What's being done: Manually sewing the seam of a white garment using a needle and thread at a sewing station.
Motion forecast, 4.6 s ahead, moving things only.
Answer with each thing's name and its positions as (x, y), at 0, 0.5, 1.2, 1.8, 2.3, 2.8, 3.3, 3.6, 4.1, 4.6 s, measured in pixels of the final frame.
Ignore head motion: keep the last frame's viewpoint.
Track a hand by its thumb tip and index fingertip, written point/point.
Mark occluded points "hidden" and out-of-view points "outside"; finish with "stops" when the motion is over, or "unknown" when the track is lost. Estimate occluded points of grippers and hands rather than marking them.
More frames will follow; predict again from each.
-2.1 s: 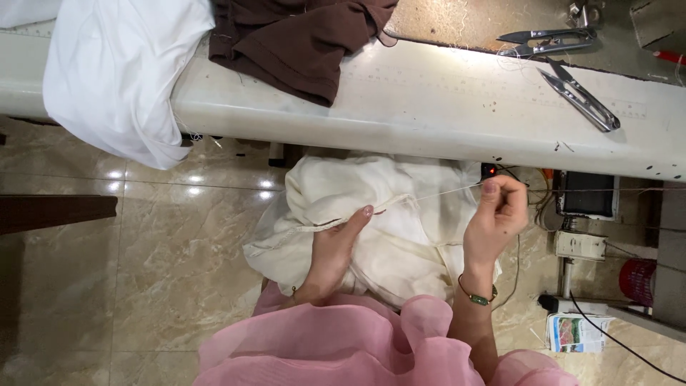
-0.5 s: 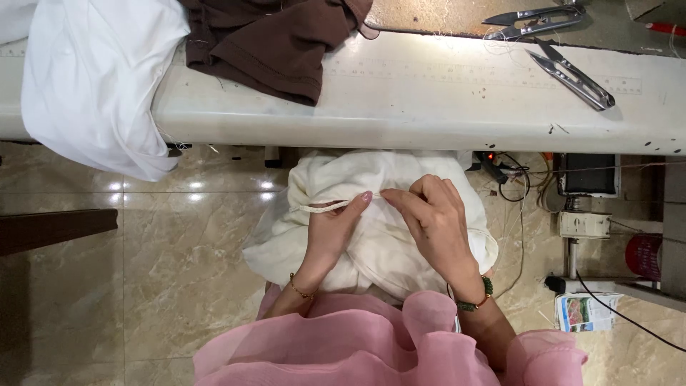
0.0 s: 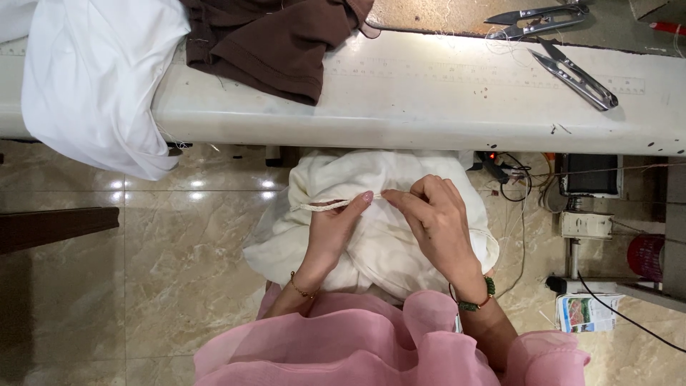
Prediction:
sewing needle with white thread: (378, 196) (379, 194) (383, 196) (378, 206) (395, 218) (521, 226) (477, 199) (382, 192) (455, 191) (370, 196)
left hand: (366, 197)/(369, 200) (370, 198)/(370, 191) (368, 197)/(370, 194) (371, 199)/(372, 198) (357, 190)/(356, 183) (358, 192)/(355, 181) (359, 192)/(355, 180) (359, 192)/(355, 180) (361, 195)/(357, 184) (362, 200)/(362, 188)
right hand: (399, 207)/(387, 193) (399, 208)/(385, 192) (391, 201)/(395, 195) (376, 210)/(374, 199) (403, 225)/(398, 221) (565, 206)/(559, 209) (484, 195)/(486, 191) (390, 195)/(396, 189) (462, 193)/(462, 199) (377, 205)/(381, 193)

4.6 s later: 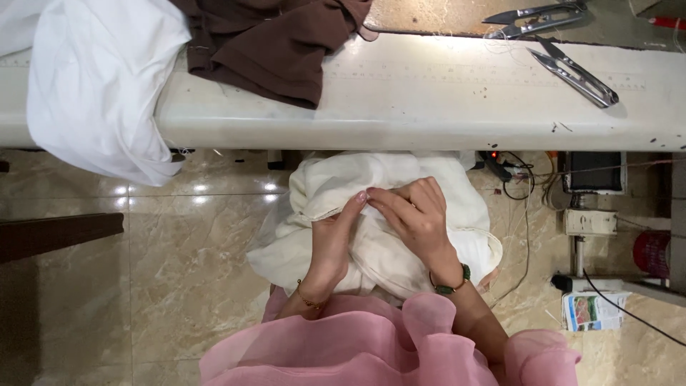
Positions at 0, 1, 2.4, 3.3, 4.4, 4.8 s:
cream-white garment: (375, 225) (366, 227) (392, 192) (389, 211) (376, 215) (375, 218)
left hand: (359, 199)/(359, 186) (328, 204)/(342, 203) (294, 252)/(281, 236) (306, 187)/(301, 170) (382, 247)/(381, 229) (353, 188)/(364, 192)
right hand: (373, 202)/(377, 191) (356, 211)/(350, 204) (342, 186)/(330, 180) (370, 177)/(371, 166) (369, 181)/(369, 172) (367, 180)/(369, 173)

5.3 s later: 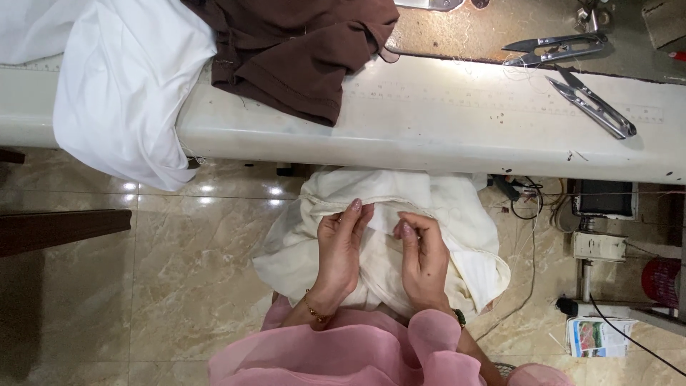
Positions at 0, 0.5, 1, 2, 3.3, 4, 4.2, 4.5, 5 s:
sewing needle with white thread: (398, 226) (379, 217) (377, 214) (380, 214) (386, 218) stops
left hand: (355, 207)/(361, 210) (357, 207)/(362, 206) (358, 208)/(364, 207) (366, 212)/(367, 204) (376, 217)/(376, 210) (375, 217)/(371, 207) (375, 217)/(370, 206) (374, 216)/(375, 213) (373, 215)/(375, 212)
right hand: (407, 229)/(404, 217) (383, 222)/(382, 212) (382, 221)/(384, 212) (386, 221)/(388, 212) stops

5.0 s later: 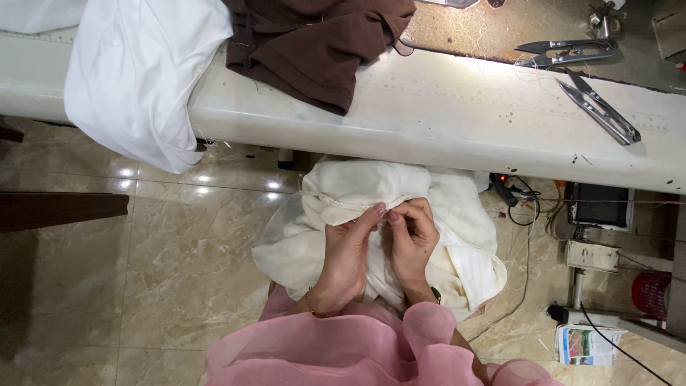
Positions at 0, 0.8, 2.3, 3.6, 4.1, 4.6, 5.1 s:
sewing needle with white thread: (387, 212) (389, 212) (507, 206) (493, 177) (390, 207) (384, 205) (383, 205)
left hand: (377, 209)/(379, 206) (378, 209)/(381, 209) (366, 206)/(360, 190) stops
right hand: (391, 211)/(392, 210) (393, 211)/(393, 209) (580, 205)/(567, 202) (499, 177)/(505, 173) (403, 210)/(404, 202) (397, 208)/(397, 201) (394, 207)/(394, 201)

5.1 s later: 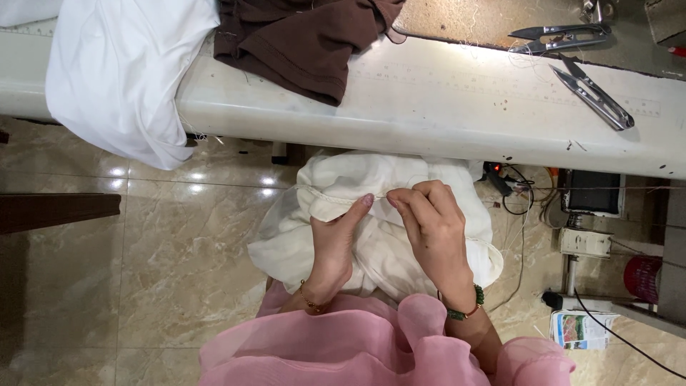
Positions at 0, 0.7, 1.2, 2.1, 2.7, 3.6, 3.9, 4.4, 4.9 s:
cream-white garment: (378, 225) (379, 225) (382, 225) (381, 228) (383, 228) (375, 225) (373, 225) (360, 221) (360, 222)
sewing needle with white thread: (383, 197) (377, 203) (374, 211) (476, 212) (526, 194) (468, 186) (451, 190) hidden hidden
left hand: (368, 200)/(362, 185) (368, 202)/(362, 189) (370, 201)/(366, 189) (370, 199)/(369, 186) (361, 194)/(357, 179) (360, 193)/(354, 179) (361, 195)/(356, 180) (350, 237)/(350, 222) (284, 173)/(292, 154)
right hand: (394, 200)/(393, 193) (381, 209)/(383, 202) (373, 215)/(374, 209) (482, 209)/(480, 205) (531, 192)/(531, 198) (475, 186)/(473, 188) (456, 191)/(467, 177) (370, 189)/(369, 182) (363, 193)/(368, 187)

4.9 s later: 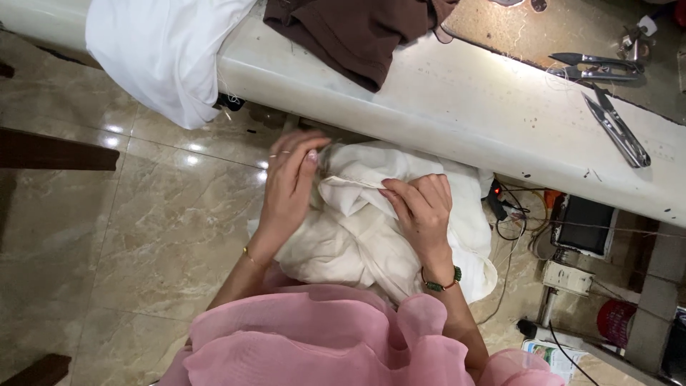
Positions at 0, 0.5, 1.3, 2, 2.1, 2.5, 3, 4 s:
left hand: (308, 156)/(318, 138) (374, 220)/(355, 190) (362, 199)/(370, 188) (382, 246)/(378, 242) (372, 234)/(376, 226) (358, 201)/(370, 198) (313, 179)/(359, 200) (318, 196)/(325, 181)

